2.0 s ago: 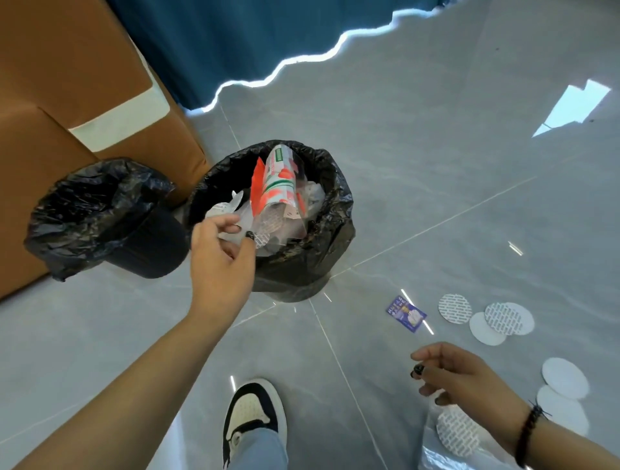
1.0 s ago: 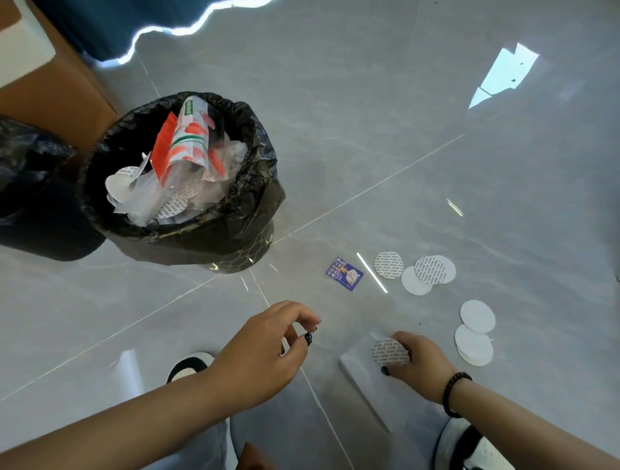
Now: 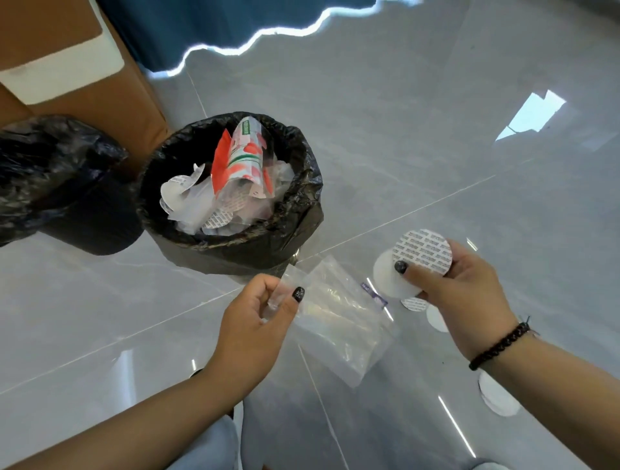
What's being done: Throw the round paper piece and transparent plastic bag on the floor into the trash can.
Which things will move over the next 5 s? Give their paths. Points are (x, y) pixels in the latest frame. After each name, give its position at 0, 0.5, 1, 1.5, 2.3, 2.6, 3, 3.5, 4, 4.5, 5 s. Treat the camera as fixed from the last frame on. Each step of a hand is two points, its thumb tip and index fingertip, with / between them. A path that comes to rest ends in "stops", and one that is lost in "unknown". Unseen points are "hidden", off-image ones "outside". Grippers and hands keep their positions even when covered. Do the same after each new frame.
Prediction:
transparent plastic bag: (337, 320) (296, 303) (297, 323) hidden hidden hidden hidden hidden hidden hidden hidden
printed and white round paper pieces: (418, 258) (201, 149) (188, 181) stops
left hand: (300, 293)/(295, 293) (270, 277)/(268, 281) (283, 287)/(281, 292) (203, 3)/(198, 1) unknown
right hand: (396, 269)/(404, 245) (195, 164)/(180, 110) (223, 171)/(199, 143) (389, 66)/(397, 27) unknown

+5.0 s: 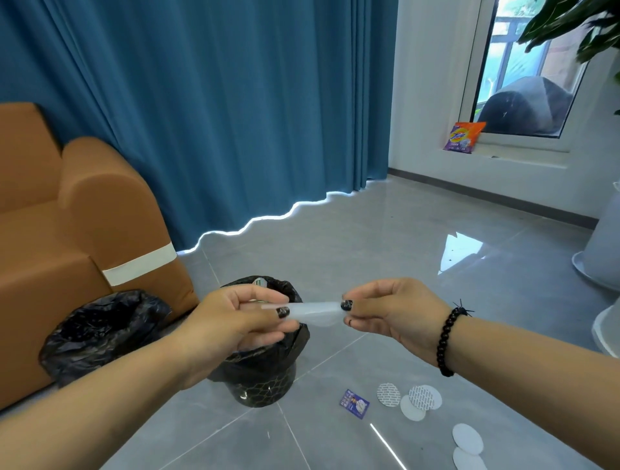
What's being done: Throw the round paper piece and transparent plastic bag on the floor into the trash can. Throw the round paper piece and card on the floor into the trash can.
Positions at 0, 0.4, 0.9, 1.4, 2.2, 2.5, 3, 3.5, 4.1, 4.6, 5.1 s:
transparent plastic bag: (315, 312) (309, 331) (299, 298) (279, 322) (286, 324) (286, 324) (286, 324) (286, 324) (286, 324) hidden hidden
small purple card: (355, 403) (355, 403) (355, 403) (355, 403) (355, 403) (355, 403) (355, 403) (371, 417) (391, 434) (394, 407) (398, 420)
printed round paper piece: (387, 394) (387, 394) (387, 394) (387, 394) (387, 394) (387, 394) (387, 394) (387, 394) (387, 394) (393, 401) (399, 409)
pair of white round paper pieces: (469, 460) (469, 460) (469, 460) (469, 460) (469, 460) (469, 460) (469, 460) (461, 467) (459, 459) outside outside
left hand: (284, 315)/(289, 301) (287, 354)/(287, 351) (265, 338)/(266, 328) (262, 364)/(267, 350) (284, 345)/(291, 339) (328, 371)/(335, 372) (363, 398)/(366, 386) (368, 409)/(355, 404) (385, 419)/(388, 419) (395, 395)/(397, 392) (403, 411)/(393, 392)
right hand: (346, 310)/(344, 303) (330, 318)/(340, 301) (315, 285)/(323, 277) (288, 302)/(282, 299) (319, 306)/(313, 302) (375, 340)/(368, 338) (467, 430)/(463, 425) (455, 459)/(460, 438) (446, 468)/(451, 460) outside outside/(461, 469)

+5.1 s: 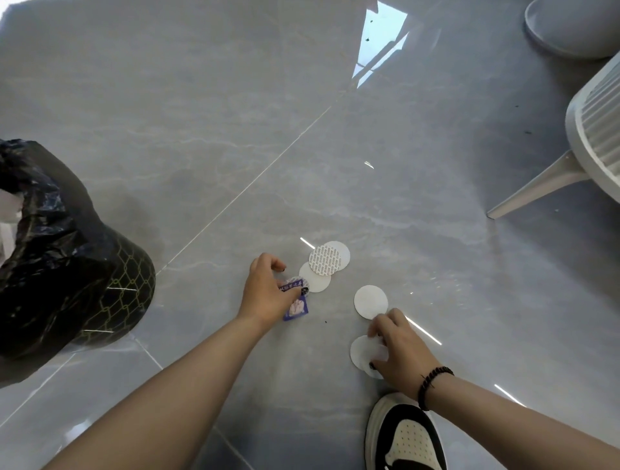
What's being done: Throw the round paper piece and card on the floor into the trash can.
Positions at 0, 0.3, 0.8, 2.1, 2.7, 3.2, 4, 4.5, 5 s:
small purple card: (294, 299) (321, 298) (312, 323) (291, 315) (331, 311) (333, 315) (332, 317) (308, 312) outside
printed round paper piece: (295, 285) (300, 291) (308, 300) (285, 298) (335, 292) hidden hidden (301, 290) outside
white round paper piece: (315, 277) (319, 277) (308, 299) (285, 297) (335, 291) hidden hidden (301, 288) outside
printed round paper piece: (325, 260) (325, 260) (325, 260) hidden (370, 329) (372, 321) (371, 324) (364, 322) (256, 277)
white round paper piece: (337, 255) (337, 255) (337, 255) hidden (341, 297) (339, 292) (332, 294) (301, 289) outside
white round paper piece: (371, 301) (371, 302) (364, 307) (328, 308) (379, 333) (381, 319) (378, 322) (371, 309) (214, 237)
pair of white round paper pieces: (368, 356) (373, 313) (364, 309) (328, 310) (379, 333) (381, 319) (378, 322) (372, 309) (214, 239)
left hand: (300, 287)/(284, 269) (328, 286)/(315, 252) (313, 307)/(298, 296) (294, 300)/(280, 301) (340, 302)/(332, 295) (337, 303)/(330, 273) (331, 304)/(316, 282) (309, 295)/(296, 284) outside
right hand: (375, 357)/(369, 335) (364, 317)/(381, 284) (365, 309)/(372, 298) (334, 300)/(321, 286) (373, 335)/(379, 335) (377, 322)/(384, 321) (377, 324)/(380, 323) (371, 306)/(377, 292) (236, 216)/(218, 183)

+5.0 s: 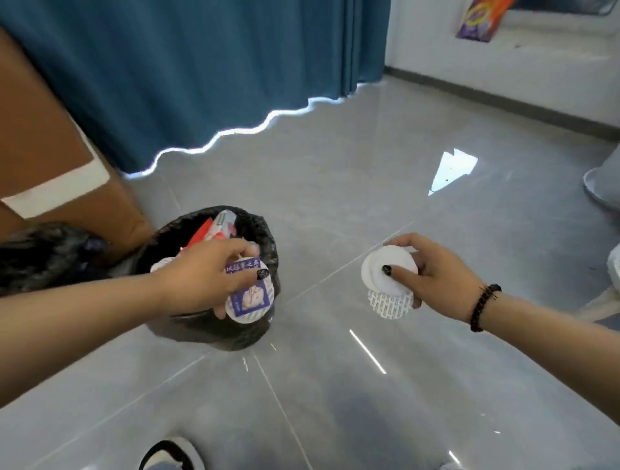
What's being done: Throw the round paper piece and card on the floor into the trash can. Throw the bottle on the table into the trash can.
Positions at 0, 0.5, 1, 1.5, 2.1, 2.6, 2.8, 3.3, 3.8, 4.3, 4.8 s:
small purple card: (248, 288) (128, 250) (169, 243) hidden hidden hidden hidden hidden hidden hidden hidden
printed round paper piece: (250, 298) (134, 257) hidden hidden hidden hidden hidden hidden hidden hidden hidden
white round paper piece: (250, 301) (136, 258) hidden hidden hidden hidden hidden hidden hidden hidden hidden
printed round paper piece: (390, 299) (261, 242) (260, 241) hidden hidden hidden hidden hidden hidden hidden hidden
white round paper piece: (250, 302) (136, 259) hidden hidden hidden hidden hidden hidden hidden hidden hidden
white round paper piece: (389, 270) (246, 220) (251, 225) (230, 240) (232, 241) (232, 241) (232, 241) (232, 241) (232, 241) hidden hidden
pair of white round paper pieces: (391, 270) (246, 220) (251, 225) (230, 240) (232, 241) (232, 241) (232, 241) (232, 241) (232, 241) hidden hidden
hexagon-patterned trash can with black liner: (208, 279) (208, 279) (208, 279) (208, 279) (208, 279) (212, 278) (213, 274) (251, 249) (307, 218) (301, 212) (301, 212)
plain black trash can with black liner: (48, 260) (48, 260) (48, 260) (48, 260) (48, 260) (48, 260) (48, 260) (48, 260) (48, 260) (48, 260) (26, 277)
left hand: (261, 271)/(262, 269) (122, 240)/(117, 238) (172, 240)/(162, 236) (169, 263)/(162, 255) (158, 285)/(152, 283) (127, 273)/(137, 278) (132, 285)/(109, 285) (191, 261)/(190, 250) (259, 227)/(251, 222) (123, 240)/(121, 266) (0, 291)/(21, 298)
right hand: (390, 267)/(386, 251) (250, 205)/(250, 196) (255, 212)/(263, 203) (262, 246)/(252, 249) (249, 249)/(252, 228) (243, 278)/(253, 284) (230, 275)/(245, 285) (283, 248)/(283, 244) (335, 229)/(342, 223) (199, 186)/(225, 172) (84, 232)/(103, 214)

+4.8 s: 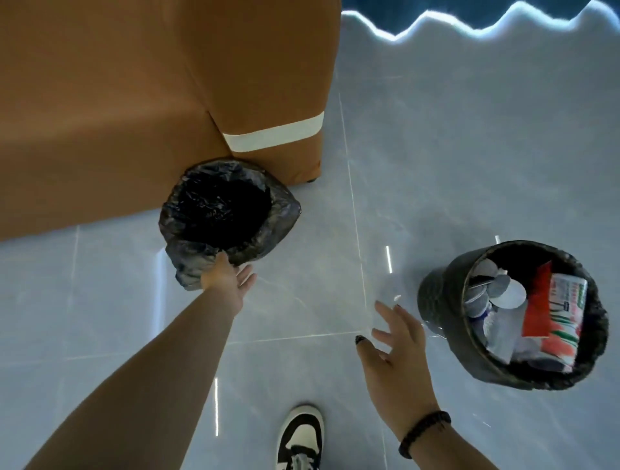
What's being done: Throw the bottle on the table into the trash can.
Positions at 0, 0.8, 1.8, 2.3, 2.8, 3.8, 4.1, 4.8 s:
plain black trash can with black liner: (227, 221) (310, 306) outside outside outside outside outside outside
left hand: (224, 258)/(229, 256) (271, 367)/(266, 344) unknown
right hand: (360, 336)/(371, 299) (413, 352)/(431, 315) unknown

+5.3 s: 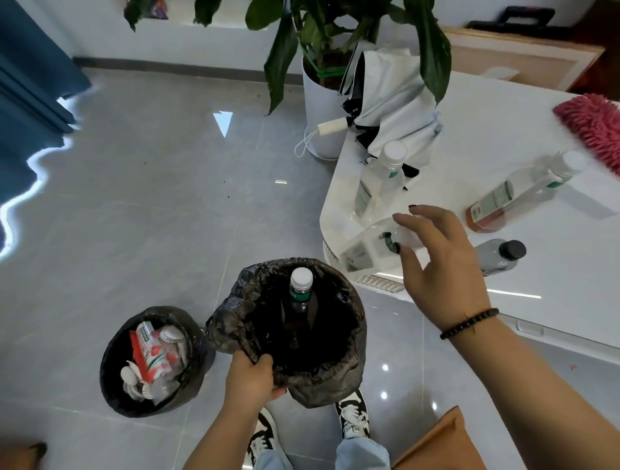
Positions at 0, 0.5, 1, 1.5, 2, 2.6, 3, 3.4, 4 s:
plain black trash can with black liner: (293, 329) (275, 328) (271, 330) (273, 330) (280, 329) (283, 329) (280, 322) (282, 325) (276, 332)
clear bottle with white cap and cream label: (376, 248) (308, 311) (286, 327) (286, 327) (285, 331) (302, 338) (299, 332) stops
clear bottle with white cap and green-white label: (378, 184) (378, 184) (378, 184) (378, 184) (378, 184) (378, 184) (378, 184) (373, 192) (311, 287)
left hand: (266, 359)/(263, 352) (250, 358)/(244, 353) (245, 359)/(241, 347) (250, 356)/(245, 346) (258, 359)/(254, 349) (259, 361)/(255, 349) (255, 354)/(251, 347) (255, 357)/(251, 348) (253, 358)/(249, 355)
right hand: (405, 246)/(398, 217) (338, 302)/(327, 269) (298, 317)/(289, 296) (306, 314)/(303, 293) (301, 322)/(295, 301) (329, 311)/(332, 299) (368, 190)/(384, 155) (383, 179)/(380, 156) (340, 258)/(350, 226)

